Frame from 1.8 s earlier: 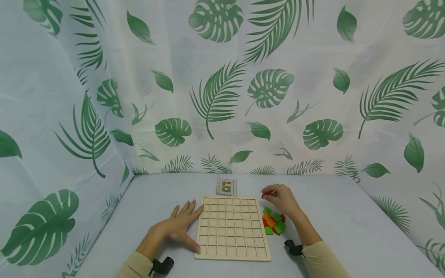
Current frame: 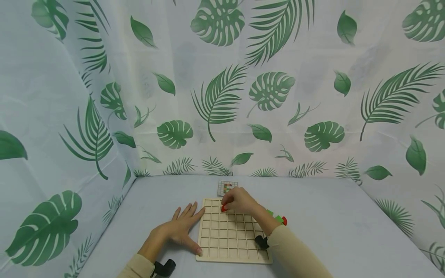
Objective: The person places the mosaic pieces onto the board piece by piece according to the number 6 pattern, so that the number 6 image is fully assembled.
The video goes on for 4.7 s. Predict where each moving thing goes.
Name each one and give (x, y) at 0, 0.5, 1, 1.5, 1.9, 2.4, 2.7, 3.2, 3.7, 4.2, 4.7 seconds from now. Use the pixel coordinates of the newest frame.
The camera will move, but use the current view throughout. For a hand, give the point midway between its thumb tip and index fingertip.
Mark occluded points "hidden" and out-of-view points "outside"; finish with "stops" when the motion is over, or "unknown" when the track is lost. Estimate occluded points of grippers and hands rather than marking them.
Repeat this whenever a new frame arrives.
orange square mosaic piece: (273, 224) (273, 224) (273, 224) (273, 224) (273, 224) (273, 224) (273, 224) (273, 224) (273, 224) (271, 223) (269, 215)
right hand: (231, 205) (229, 207) (230, 208) (230, 209) (231, 206) (247, 197) (259, 195) (269, 206) (276, 221) (277, 224) (274, 214)

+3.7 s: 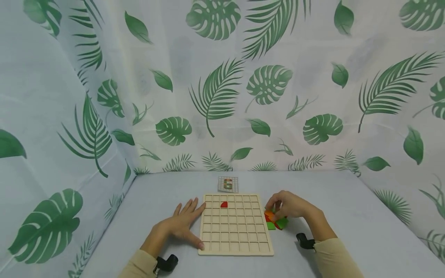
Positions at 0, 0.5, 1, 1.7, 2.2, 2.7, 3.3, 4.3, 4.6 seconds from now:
orange square mosaic piece: (273, 218) (271, 216) (269, 209) (261, 199) (252, 199) (239, 199) (232, 203) stops
right hand: (276, 214) (277, 217) (274, 208) (267, 200) (258, 199) (244, 199) (237, 203) stops

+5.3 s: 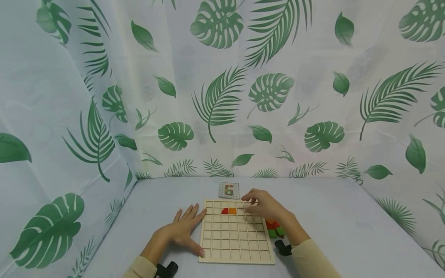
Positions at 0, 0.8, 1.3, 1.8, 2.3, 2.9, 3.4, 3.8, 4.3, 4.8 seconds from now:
red quarter-circle mosaic piece: (287, 221) (287, 221) (287, 221) (287, 220) (287, 219) (285, 215) (271, 204) (258, 203) (246, 205) (242, 207)
right hand: (250, 205) (272, 204) (285, 208) (291, 217) (294, 219) (291, 215) (277, 202) (264, 201) (252, 203) (248, 205)

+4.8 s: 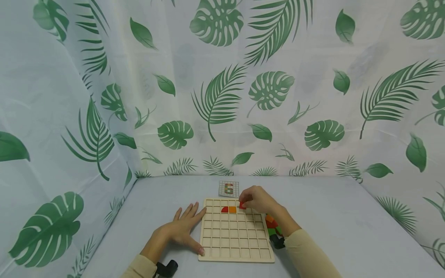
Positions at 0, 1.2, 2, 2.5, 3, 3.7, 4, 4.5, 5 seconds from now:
right hand: (248, 203) (245, 209) (250, 205) (266, 204) (271, 208) (278, 210) (276, 212) (275, 212) (273, 209)

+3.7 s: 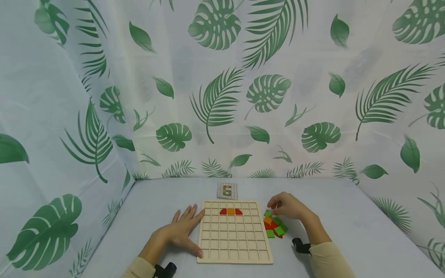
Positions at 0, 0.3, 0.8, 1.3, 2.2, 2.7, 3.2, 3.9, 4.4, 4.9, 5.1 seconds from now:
green square mosaic piece: (268, 214) (268, 214) (266, 212) (264, 210) (232, 206) (224, 213) (223, 218) stops
right hand: (276, 211) (274, 213) (273, 213) (271, 211) (238, 207) (230, 215) (229, 219) (229, 219) (229, 219) (230, 218) (235, 213)

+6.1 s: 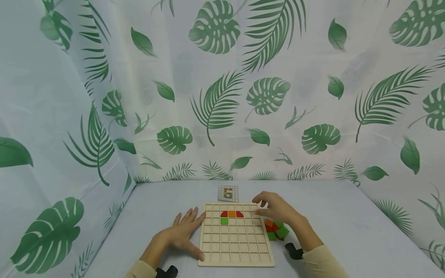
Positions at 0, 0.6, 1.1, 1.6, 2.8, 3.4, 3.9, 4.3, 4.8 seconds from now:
orange square mosaic piece: (268, 223) (268, 223) (268, 223) (268, 222) (266, 218) (258, 211) (246, 209) (234, 214) (227, 220)
right hand: (261, 207) (269, 209) (272, 217) (275, 221) (271, 219) (263, 211) (252, 212) (242, 215) (234, 223)

